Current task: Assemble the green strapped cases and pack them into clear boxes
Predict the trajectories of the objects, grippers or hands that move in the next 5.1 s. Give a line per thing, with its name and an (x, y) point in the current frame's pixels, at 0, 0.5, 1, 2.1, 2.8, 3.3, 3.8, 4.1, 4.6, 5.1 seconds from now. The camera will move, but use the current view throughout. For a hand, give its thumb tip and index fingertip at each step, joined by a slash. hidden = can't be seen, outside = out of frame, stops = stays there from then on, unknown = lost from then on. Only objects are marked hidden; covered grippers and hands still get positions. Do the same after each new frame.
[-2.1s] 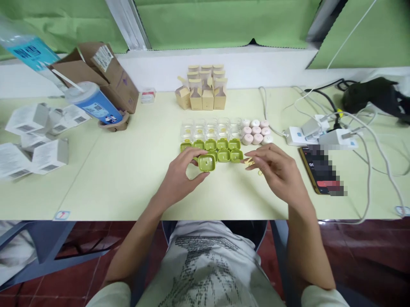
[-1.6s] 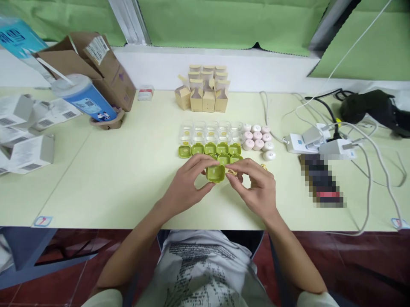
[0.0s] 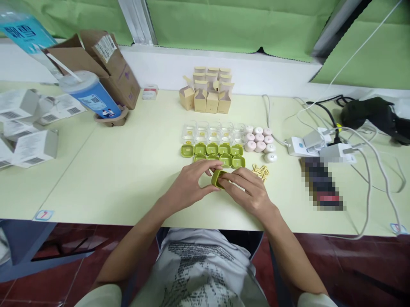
green plastic case: (217, 178) (218, 169) (227, 179) (224, 189) (228, 195) (181, 164) (188, 176) stops
green plastic case: (187, 150) (187, 150) (187, 150) (187, 150) (187, 150) (187, 150) (187, 150) (184, 160) (181, 161) (184, 158)
small yellow loop strap: hidden (219, 168) hidden (221, 186) (225, 189) hidden hidden hidden hidden (174, 179)
left hand: (222, 186)/(223, 165) (223, 178)/(219, 157) (230, 187)/(228, 161) (227, 177)/(216, 185) (231, 180)/(219, 190) (177, 162)/(175, 164) (184, 153)/(183, 144) (187, 160)/(188, 149) (185, 160)/(188, 159) (183, 159)/(185, 153)
right hand: (223, 184)/(218, 185) (233, 169)/(235, 158) (222, 184)/(227, 169) (219, 187)/(224, 181) (226, 189)/(228, 189) (227, 174)/(226, 175) (228, 174)/(224, 176) stops

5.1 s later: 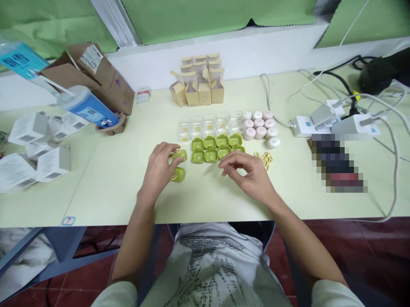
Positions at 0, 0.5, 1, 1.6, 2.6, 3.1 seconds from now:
green plastic case: (179, 175) (179, 175) (179, 175) (178, 173) (184, 156) (186, 156)
green plastic case: (181, 155) (182, 149) (184, 145) stops
small yellow loop strap: (174, 177) (174, 177) (174, 177) hidden (183, 152) hidden
left hand: (180, 157)/(182, 150) (182, 152)/(182, 151) (181, 148)/(183, 146) (177, 177)/(181, 164) (184, 159)/(179, 151) (192, 152)/(193, 146)

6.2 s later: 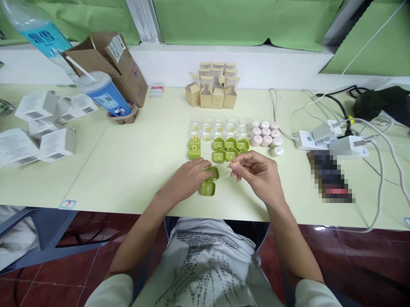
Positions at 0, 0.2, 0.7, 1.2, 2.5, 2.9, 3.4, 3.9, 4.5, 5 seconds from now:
green plastic case: (212, 173) (214, 169) (223, 167) (227, 175) (229, 174) (229, 172) (233, 168) (231, 169) (232, 166) (234, 166)
small yellow loop strap: (231, 165) (231, 160) (232, 166) (229, 174) (229, 173) (225, 169) (220, 166) (222, 166) (224, 166) (226, 168)
left hand: (203, 175)/(210, 177) (207, 172)/(210, 176) (225, 176)/(231, 155) (227, 186)/(229, 151) (227, 182)/(228, 155) (227, 180)/(227, 154) (226, 170)/(226, 157) (231, 170)/(223, 167) (232, 170)/(222, 178) (231, 170)/(221, 177)
right hand: (228, 167)/(232, 164) (230, 167)/(231, 160) (236, 169)/(234, 170) (233, 180)/(227, 182) (229, 176)/(225, 164) (228, 177)/(227, 164) (228, 169)/(231, 160) (229, 168)/(226, 160) (228, 163)/(223, 156) (232, 160)/(227, 159)

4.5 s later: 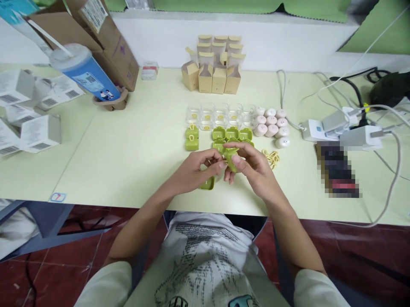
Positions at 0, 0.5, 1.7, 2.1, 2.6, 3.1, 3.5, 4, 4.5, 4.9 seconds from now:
green plastic case: (233, 159) (236, 160) (235, 160) (240, 143) (207, 133) stops
green plastic case: (207, 183) (207, 183) (207, 183) (207, 183) (207, 183) (207, 183) (207, 183) (207, 183) (207, 183) (211, 174)
small yellow loop strap: (224, 159) (227, 161) (225, 160) (238, 131) (206, 129) stops
left hand: (234, 165)/(222, 172) (232, 164)/(220, 171) (229, 159)/(220, 175) (178, 115)/(177, 128) (186, 132)/(189, 129) (187, 133)/(191, 130) (186, 133)/(191, 130) (188, 139)/(186, 131) (199, 163)/(198, 148) (216, 183)/(221, 168)
right hand: (229, 156)/(223, 148) (233, 153)/(228, 151) (234, 154)/(232, 150) (234, 148)/(242, 134) (208, 136)/(208, 133) (206, 135)/(208, 135) (204, 137)/(206, 138) (205, 140)/(203, 141) (275, 158)/(280, 161) (272, 165)/(273, 159)

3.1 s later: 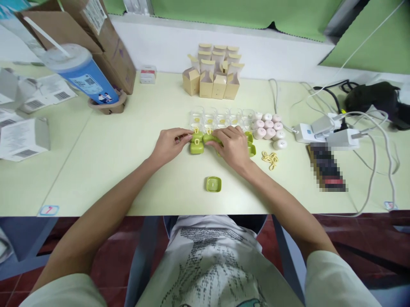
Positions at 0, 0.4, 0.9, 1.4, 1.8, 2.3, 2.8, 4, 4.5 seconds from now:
green plastic case: (213, 184) (213, 184) (213, 184) (213, 184) (219, 176) (229, 160) stops
small yellow loop strap: hidden hidden hidden hidden hidden (266, 160) (239, 164) hidden hidden
left hand: (192, 136)/(195, 134) (192, 137)/(194, 134) (194, 142)/(190, 135) (208, 165)/(205, 151) (224, 184)/(229, 170) (231, 168)/(239, 144) (236, 171)/(246, 146) (229, 162)/(242, 145) (226, 162)/(244, 145)
right hand: (211, 138)/(211, 138) (209, 140)/(209, 141) (211, 143)/(208, 144) (275, 159)/(280, 161) (272, 166)/(272, 160) (272, 168)/(263, 161) (246, 167)/(242, 169) (235, 163)/(234, 159) (236, 163)/(230, 161)

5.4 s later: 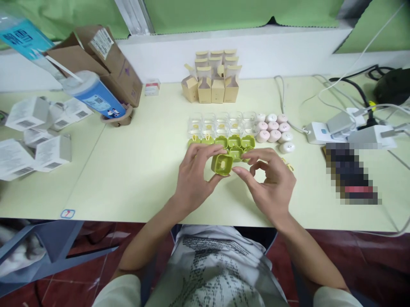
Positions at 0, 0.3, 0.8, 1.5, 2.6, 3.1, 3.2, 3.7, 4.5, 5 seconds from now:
green plastic case: (222, 165) (230, 175) (240, 181) (232, 164) (240, 164) (235, 166) (235, 166) (216, 142) (207, 156) (206, 155)
small yellow loop strap: (222, 164) (225, 167) (230, 174) (222, 160) (228, 162) (229, 160) (234, 158) (220, 130) (209, 149) (207, 149)
left hand: (229, 168)/(225, 149) (228, 173)/(238, 157) (234, 166)/(226, 175) (234, 162)/(219, 174) unknown
right hand: (230, 167)/(236, 155) (224, 174)/(225, 168) (231, 179)/(233, 168) (242, 161)/(225, 149) (228, 170)/(231, 153) (226, 174)/(235, 151) (225, 174)/(236, 148) (211, 149)/(218, 134) (208, 159)/(203, 154) (208, 157)/(205, 155)

